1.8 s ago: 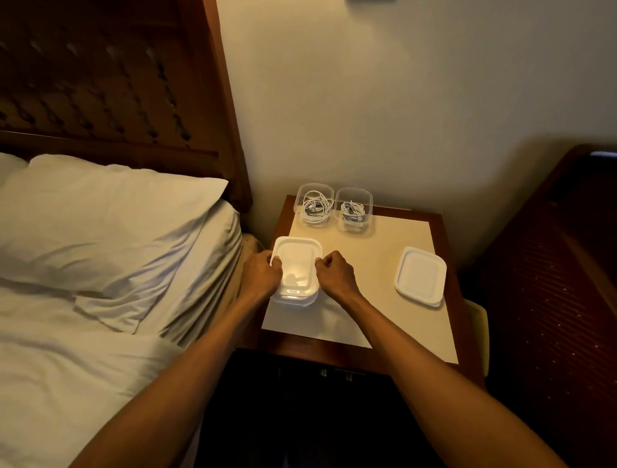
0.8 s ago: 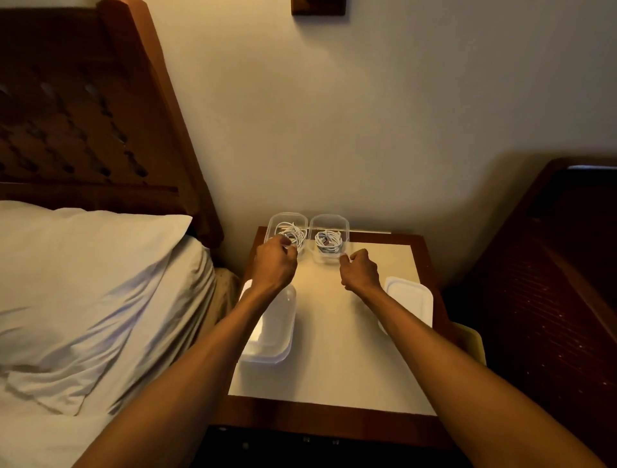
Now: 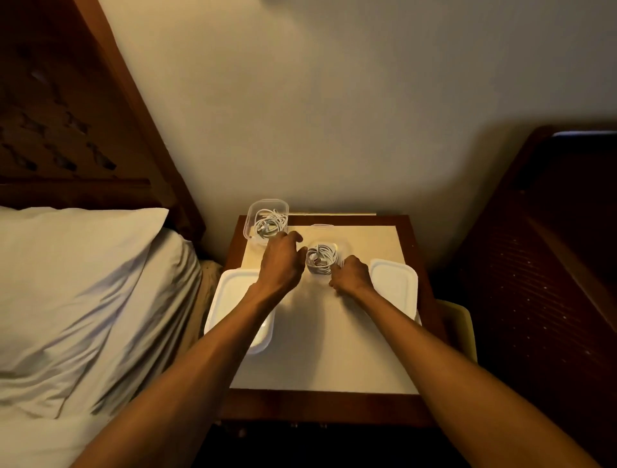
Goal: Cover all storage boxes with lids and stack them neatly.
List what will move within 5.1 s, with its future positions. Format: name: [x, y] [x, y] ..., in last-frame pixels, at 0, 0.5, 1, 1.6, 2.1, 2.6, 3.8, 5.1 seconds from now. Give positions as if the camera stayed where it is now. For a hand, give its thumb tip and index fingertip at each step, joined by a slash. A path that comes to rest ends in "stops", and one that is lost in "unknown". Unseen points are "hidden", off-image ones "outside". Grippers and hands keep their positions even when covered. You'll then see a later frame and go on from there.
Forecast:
clear plastic box with coiled cables: [322, 254] [329, 311] [336, 314] [335, 338] stops
white plastic lid: [394, 287] [394, 287] [394, 287] [388, 287] [382, 289] [387, 277] [334, 312] [330, 311]
left hand: [306, 247]/[301, 238] [316, 321]/[319, 303] [326, 329]/[321, 321] [364, 280]/[362, 269] [371, 277]/[361, 265] [378, 269]/[366, 259] [311, 312]/[305, 306] [312, 321]/[301, 289]
right hand: [330, 265]/[337, 270] [347, 326]/[350, 330] [362, 339]/[364, 345] [408, 295]/[426, 285] [408, 294]/[412, 291] [417, 280]/[424, 277] [355, 310]/[363, 309] [352, 321]/[361, 285]

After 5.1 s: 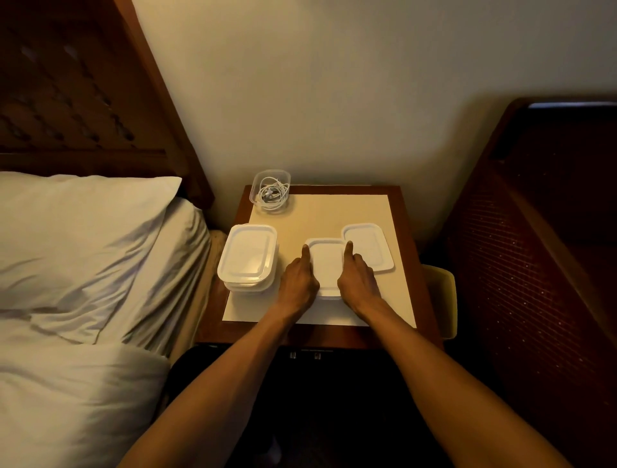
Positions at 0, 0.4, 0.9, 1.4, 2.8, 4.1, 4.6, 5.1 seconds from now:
clear plastic box with coiled cables: [326, 296] [326, 296] [326, 296] [326, 296] [308, 250] [244, 268] stops
clear plastic box with coiled cables: [271, 191] [271, 191] [271, 191] [271, 191] [271, 191] [271, 191] [272, 191] [286, 179]
white plastic lid: [326, 266] [326, 267] [328, 261] [330, 264] [306, 220] [244, 241] stops
left hand: [309, 269]/[300, 242] [311, 267]/[308, 246] [311, 228]/[305, 232] [314, 232]/[314, 240] [282, 209]/[281, 214] [232, 188]/[228, 192] [252, 182]/[248, 197] [264, 183]/[263, 182]
right hand: [343, 270]/[352, 240] [344, 275]/[348, 240] [337, 231]/[345, 229] [342, 233]/[345, 239] [330, 199]/[334, 206] [287, 203]/[290, 209] [289, 181]/[289, 192] [304, 176]/[302, 180]

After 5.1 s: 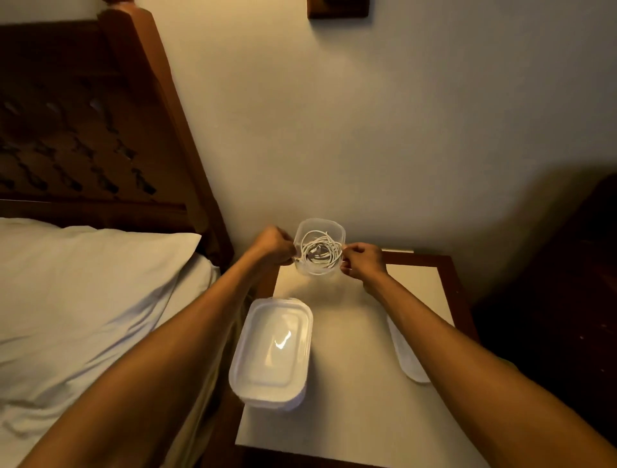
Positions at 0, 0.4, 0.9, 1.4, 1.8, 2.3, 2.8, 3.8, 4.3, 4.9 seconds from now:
clear plastic box with coiled cables: [319, 247] [392, 320] [397, 433] [388, 453] stops
white plastic lid: [409, 353] [409, 353] [409, 353] [420, 342] [419, 339] [443, 318] [384, 384] [370, 387] stops
left hand: [295, 256]/[295, 255] [366, 328]/[352, 318] [353, 442]/[353, 435] [384, 353]/[375, 354] [407, 330]/[409, 319] [442, 295]/[444, 280] [357, 391]/[348, 392] [343, 390]/[339, 365] [350, 394]/[345, 364] [353, 348]/[345, 342]
right hand: [343, 249]/[340, 253] [420, 308]/[422, 318] [410, 401]/[423, 422] [449, 365]/[469, 352] [456, 361]/[461, 350] [484, 282]/[474, 280] [421, 375]/[429, 360] [402, 384]/[404, 388] [408, 386]/[407, 390] [397, 343]/[404, 352]

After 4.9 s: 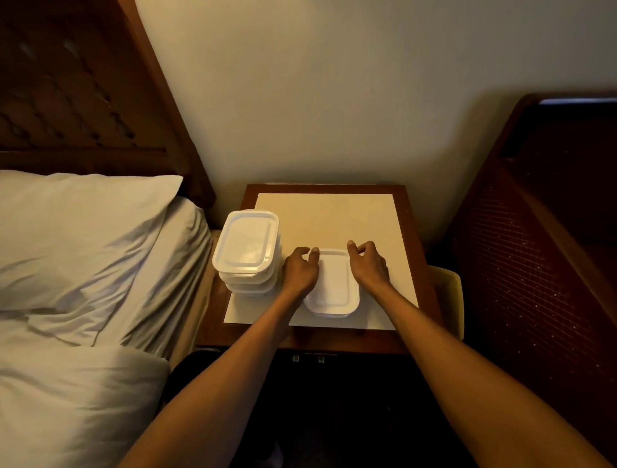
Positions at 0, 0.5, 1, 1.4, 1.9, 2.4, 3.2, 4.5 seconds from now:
clear plastic box with white lid: [249, 283] [249, 283] [249, 283] [249, 283] [249, 283] [249, 283] [268, 279] [309, 242]
clear plastic box with white lid: [251, 291] [251, 291] [251, 291] [251, 291] [251, 291] [251, 291] [278, 295] [309, 257]
clear plastic box with coiled cables: [246, 273] [246, 273] [246, 273] [246, 273] [246, 273] [246, 273] [271, 265] [310, 227]
clear plastic box with coiled cables: [332, 313] [332, 313] [336, 317] [324, 271] [238, 252] [247, 255] [275, 247] [311, 215]
white plastic lid: [332, 282] [331, 283] [334, 286] [322, 233] [240, 222] [244, 227] [275, 222] [312, 197]
left hand: [314, 247]/[309, 248] [315, 246]/[317, 257] [319, 277]/[307, 279] [298, 233]/[294, 232] [213, 220]/[216, 222] [198, 230]/[217, 246] [284, 268]/[276, 271] [286, 247]/[283, 251]
right hand: [350, 242]/[357, 252] [344, 245]/[348, 254] [357, 275]/[369, 285] [349, 230]/[358, 237] [262, 223]/[272, 226] [289, 241]/[292, 254] [303, 258]/[298, 269] [336, 241]/[331, 248]

